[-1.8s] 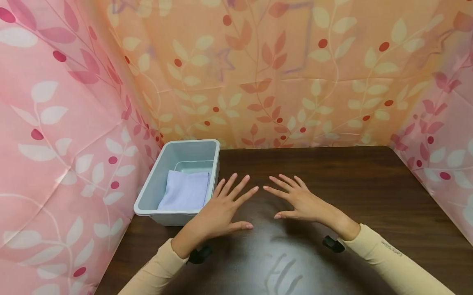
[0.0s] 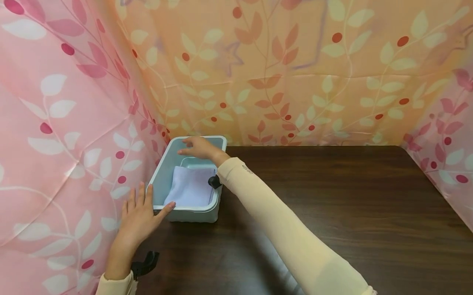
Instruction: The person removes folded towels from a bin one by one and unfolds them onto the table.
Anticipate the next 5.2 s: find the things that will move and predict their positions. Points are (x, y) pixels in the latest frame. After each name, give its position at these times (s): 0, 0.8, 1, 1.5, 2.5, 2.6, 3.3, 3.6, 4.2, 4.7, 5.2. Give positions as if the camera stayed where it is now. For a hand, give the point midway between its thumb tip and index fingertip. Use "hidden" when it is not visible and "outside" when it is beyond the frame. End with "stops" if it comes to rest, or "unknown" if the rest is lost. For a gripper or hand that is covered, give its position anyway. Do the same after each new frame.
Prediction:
light lavender towel: (191, 187) (191, 187) (191, 187) (191, 187) (185, 187) (185, 187) (185, 186) (185, 185) (184, 182) (189, 174) (189, 169)
right hand: (177, 147) (175, 155) (174, 158) (175, 162) (173, 170) (173, 171) (174, 171) (175, 172) (171, 171) (166, 158) (161, 141)

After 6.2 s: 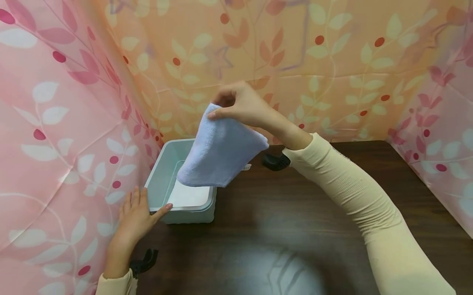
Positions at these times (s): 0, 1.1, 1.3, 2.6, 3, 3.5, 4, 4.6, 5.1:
light lavender towel: (220, 150) (258, 188) (262, 198) (275, 197) (275, 198) (270, 205) stops
left hand: (155, 199) (207, 191) (218, 194) (265, 233) (262, 233) (253, 240) (251, 242) unknown
right hand: (207, 114) (254, 161) (260, 169) (286, 171) (289, 176) (287, 184) (284, 186) (281, 202) (287, 223)

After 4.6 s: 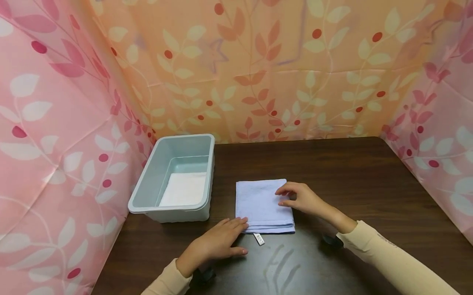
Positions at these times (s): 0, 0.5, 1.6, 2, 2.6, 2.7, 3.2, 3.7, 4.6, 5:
light lavender towel: (264, 205) (263, 205) (264, 193) stops
right hand: (277, 200) (283, 221) (269, 162) (267, 154) (266, 158) (266, 159) (265, 154) (267, 146) (271, 151) (268, 159)

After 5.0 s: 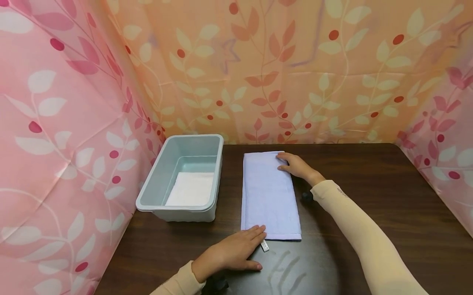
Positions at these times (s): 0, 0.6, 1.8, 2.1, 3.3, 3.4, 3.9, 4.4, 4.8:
right hand: (277, 161) (275, 161) (248, 195) (238, 222) (242, 228) (243, 226) (246, 216) (250, 207) (266, 198)

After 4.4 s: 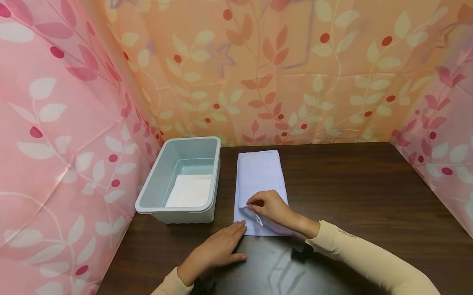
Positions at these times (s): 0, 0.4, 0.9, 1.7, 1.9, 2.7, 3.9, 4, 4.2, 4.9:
light lavender towel: (261, 190) (261, 191) (262, 192) (263, 193) (265, 194) (275, 195) (272, 196) (272, 196) (274, 196) (277, 196)
right hand: (247, 207) (264, 197) (280, 199) (292, 196) (303, 194) (327, 207) (298, 204) (299, 204) (304, 205) (313, 212)

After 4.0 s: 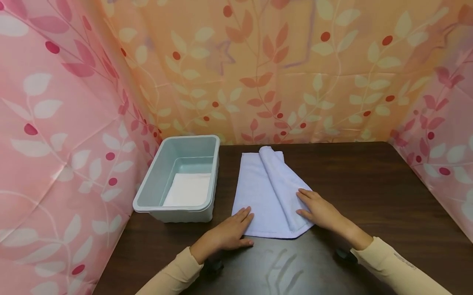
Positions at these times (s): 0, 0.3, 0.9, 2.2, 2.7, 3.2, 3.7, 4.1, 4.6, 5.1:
left hand: (253, 230) (251, 231) (249, 234) (254, 234) (263, 245) (261, 241) (261, 241) unknown
right hand: (298, 203) (303, 204) (312, 211) (300, 180) (287, 180) (285, 178) (284, 176) unknown

